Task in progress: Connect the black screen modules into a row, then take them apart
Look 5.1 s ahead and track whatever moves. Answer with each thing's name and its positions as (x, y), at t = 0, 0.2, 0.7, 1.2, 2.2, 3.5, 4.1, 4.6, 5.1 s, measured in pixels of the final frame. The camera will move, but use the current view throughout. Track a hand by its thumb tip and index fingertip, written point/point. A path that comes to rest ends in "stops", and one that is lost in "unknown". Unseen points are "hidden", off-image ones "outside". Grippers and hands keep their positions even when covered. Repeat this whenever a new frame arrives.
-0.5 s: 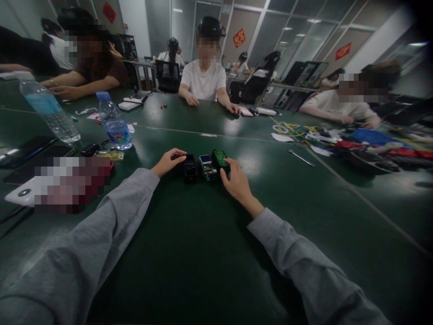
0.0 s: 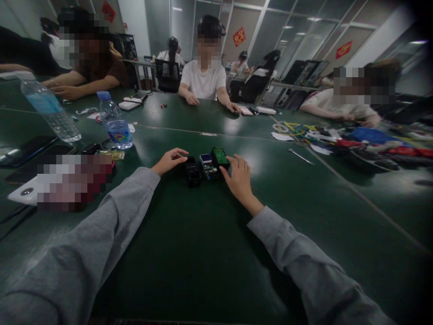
circuit board with blue screen: (208, 166) (208, 166) (208, 166) (206, 166) (214, 187) (216, 184) (229, 199) (289, 221) (406, 264)
right hand: (222, 166)/(227, 158) (222, 166)/(227, 158) (226, 166)/(226, 158) (204, 181)/(203, 168) (211, 195)/(214, 178) (216, 192)/(221, 172) (235, 209)/(235, 190) unknown

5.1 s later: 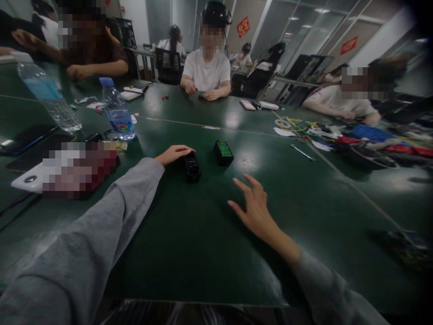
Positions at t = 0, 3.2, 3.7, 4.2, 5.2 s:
black screen module casing: (192, 166) hidden (274, 220) (196, 157) (199, 153)
left hand: (192, 151)/(195, 152) (191, 149)/(194, 155) (192, 150)/(194, 155) (192, 148)/(193, 144) (203, 140)/(201, 140)

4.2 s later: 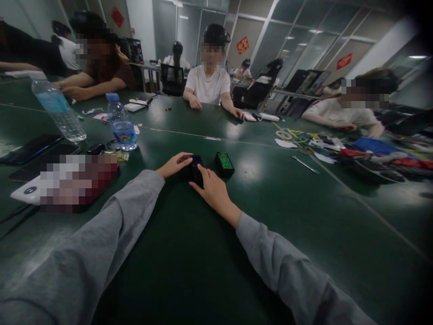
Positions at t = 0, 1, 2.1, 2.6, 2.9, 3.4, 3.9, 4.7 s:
left hand: (193, 160)/(194, 156) (203, 153)/(202, 152) (199, 171)/(198, 156) (200, 173)/(199, 159) (200, 171)/(199, 157) (202, 169)/(200, 158) (204, 169)/(200, 158) (203, 164)/(198, 161)
right hand: (191, 183)/(198, 166) (201, 173)/(211, 159) (206, 172)/(210, 162) (206, 173)/(209, 164) stops

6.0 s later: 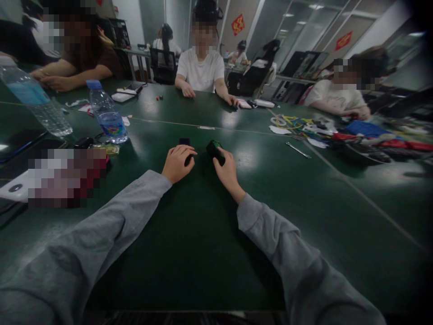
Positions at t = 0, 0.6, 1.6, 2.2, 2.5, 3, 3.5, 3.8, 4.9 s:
black screen module casing: (184, 147) (184, 146) (186, 145) (186, 145) (186, 145) (186, 145) (187, 151) (187, 151) (193, 151)
black screen module casing: (214, 153) (220, 155) (215, 164) (211, 166) (208, 164) (202, 164) (215, 157) (215, 156) (220, 154)
left hand: (192, 158)/(197, 155) (194, 158)/(199, 154) (205, 171)/(204, 149) (203, 169)/(200, 155) (199, 163)/(196, 154) (192, 153)/(196, 151) (200, 163)/(192, 141) (196, 163)/(191, 143) (201, 166)/(200, 145)
right hand: (215, 159)/(217, 148) (231, 154)/(230, 153) (225, 162)/(216, 158) (221, 163)/(212, 159) (216, 175)/(210, 163) (212, 170)/(209, 162) (219, 155)/(221, 155) (221, 155)/(222, 156) (219, 163)/(224, 149)

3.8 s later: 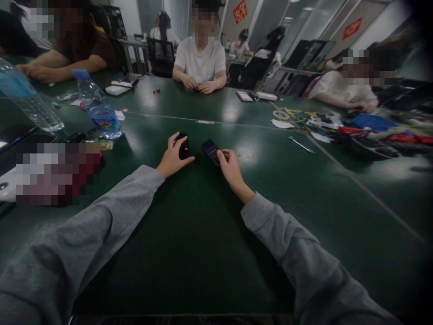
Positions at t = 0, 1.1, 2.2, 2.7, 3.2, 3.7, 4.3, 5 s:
black screen module casing: (183, 146) (189, 146) (176, 144) (175, 141) (176, 141) (182, 146) stops
black screen module casing: (212, 152) (218, 150) (211, 146) (206, 149) stops
left hand: (193, 159)/(187, 138) (197, 162)/(196, 140) (183, 156)/(184, 141) (190, 162)/(195, 149) (192, 156)/(195, 148) (190, 155)/(191, 145) (189, 160)/(192, 150) (187, 150)/(188, 144)
right hand: (219, 151)/(221, 151) (217, 159)/(222, 144) (208, 158)/(212, 141) (204, 160)/(209, 146) (206, 160)/(207, 146) (205, 161)/(206, 147) (206, 161)/(204, 147) (220, 150)/(217, 142)

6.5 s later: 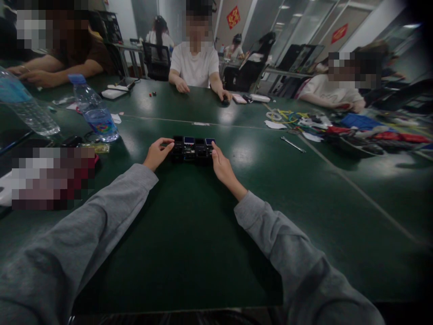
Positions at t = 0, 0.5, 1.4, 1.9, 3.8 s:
green-backed circuit board with screen: (210, 150) (211, 150) (211, 151) (210, 150) (419, 258)

